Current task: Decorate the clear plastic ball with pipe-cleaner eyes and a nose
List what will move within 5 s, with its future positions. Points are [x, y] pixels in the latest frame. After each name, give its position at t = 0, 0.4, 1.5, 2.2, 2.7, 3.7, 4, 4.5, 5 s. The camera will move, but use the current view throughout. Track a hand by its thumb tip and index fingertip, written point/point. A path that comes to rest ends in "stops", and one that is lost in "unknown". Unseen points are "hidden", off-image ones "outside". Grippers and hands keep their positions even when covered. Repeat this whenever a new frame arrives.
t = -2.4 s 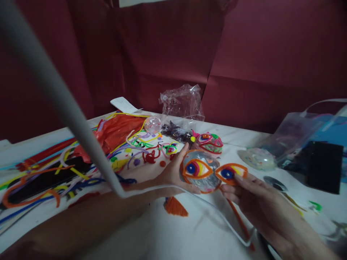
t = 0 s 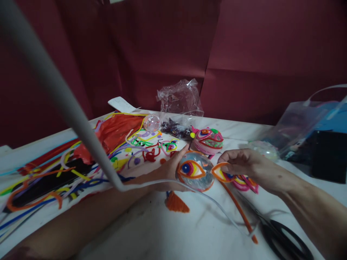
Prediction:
clear plastic ball with orange rim: [195, 172] [193, 171] [194, 171] [194, 172] [194, 172] [196, 175] [197, 173] [201, 176] [206, 182]
orange pipe-cleaner eye: [191, 170] [188, 168] [188, 167] [189, 169] [189, 168] [194, 169] [199, 172] hidden hidden
orange pipe-cleaner eye: [225, 173] [236, 155] [221, 179] [220, 179] [219, 179] [205, 217] stops
left hand: [194, 194]/[186, 144] [193, 192]/[188, 144] [188, 191]/[188, 144] [190, 193]/[188, 144] [190, 192]/[187, 144] [197, 196]/[187, 142] [200, 194]/[190, 141] [202, 197]/[196, 145] [210, 205]/[207, 159]
right hand: [217, 167]/[222, 171] [231, 150]/[233, 152] [216, 173]/[220, 177] stops

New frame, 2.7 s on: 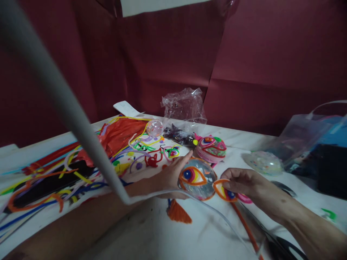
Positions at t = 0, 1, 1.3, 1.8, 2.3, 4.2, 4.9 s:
clear plastic ball with orange rim: [197, 180] [199, 183] [201, 182] [205, 185] [210, 191] [206, 188] [209, 190]
orange pipe-cleaner eye: [192, 176] [198, 177] [203, 181] hidden hidden hidden [214, 193]
orange pipe-cleaner eye: [226, 190] [212, 230] stops
left hand: [193, 201]/[191, 151] [200, 206]/[191, 149] [204, 204]/[194, 149] [206, 207]/[200, 152] [214, 216]/[211, 167] [207, 225]/[217, 165] [207, 223]/[209, 161]

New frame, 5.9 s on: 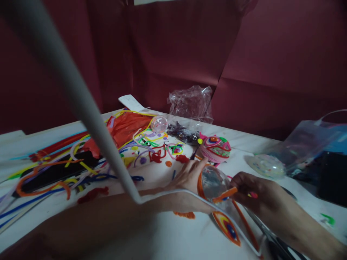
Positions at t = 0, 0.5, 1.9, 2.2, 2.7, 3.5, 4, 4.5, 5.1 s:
orange pipe-cleaner eye: [225, 195] [218, 192] [215, 192] [212, 186] [211, 187] [211, 187] [212, 188] [216, 191] [217, 190]
left hand: [215, 208]/[207, 156] [213, 202]/[203, 156] [210, 201]/[203, 158] [211, 203]/[204, 159] [210, 206]/[203, 159] [208, 206]/[204, 158] [216, 211]/[207, 160] stops
right hand: [229, 190]/[230, 193] [229, 187]/[226, 192] [222, 188]/[220, 192] [222, 187]/[217, 188] [222, 185]/[214, 188] [220, 185]/[214, 184] [220, 178]/[219, 173] [219, 177]/[216, 166] [230, 174]/[226, 170]

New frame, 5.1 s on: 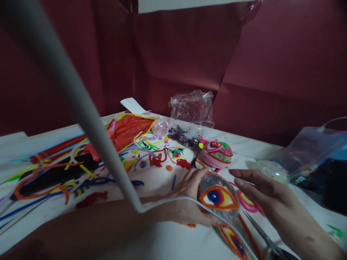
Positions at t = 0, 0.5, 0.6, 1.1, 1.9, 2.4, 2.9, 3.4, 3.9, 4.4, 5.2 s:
clear plastic ball with orange rim: [218, 198] [216, 197] [216, 197] [215, 196] [215, 195] [215, 195] [214, 196] [210, 195] [211, 197] [209, 198] [208, 197]
orange pipe-cleaner eye: [219, 198] [220, 202] [220, 202] [220, 205] [219, 207] [220, 208] [228, 202] [236, 196] [229, 196] [227, 201] [225, 200]
left hand: [218, 222]/[211, 169] [219, 226]/[212, 169] [219, 224]/[211, 168] [215, 221]/[209, 167] [215, 224]/[211, 167] [215, 216]/[209, 166] [207, 221]/[207, 166] [197, 214]/[207, 164] [218, 209]/[214, 176] [225, 204]/[205, 161] [214, 198]/[201, 161]

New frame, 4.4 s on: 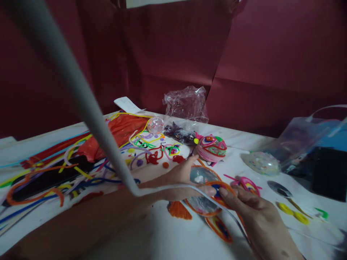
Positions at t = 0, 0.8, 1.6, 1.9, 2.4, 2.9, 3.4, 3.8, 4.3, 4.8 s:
clear plastic ball with orange rim: [203, 191] [202, 190] [198, 188] stops
orange pipe-cleaner eye: [220, 193] [218, 192] [210, 188] [211, 187] [209, 185] [207, 184] [210, 186] [208, 186] [208, 186] [202, 183]
left hand: [217, 195]/[199, 156] [208, 191]/[196, 156] [205, 187]/[195, 157] [204, 185]/[196, 157] [204, 184]/[197, 158] [200, 182]/[195, 156] [201, 184]/[196, 157] [204, 184]/[197, 157] [210, 189]/[202, 162] [213, 189]/[193, 160]
right hand: [219, 190]/[215, 196] [234, 198]/[229, 209] [220, 194]/[221, 204] [220, 193]/[224, 206] unknown

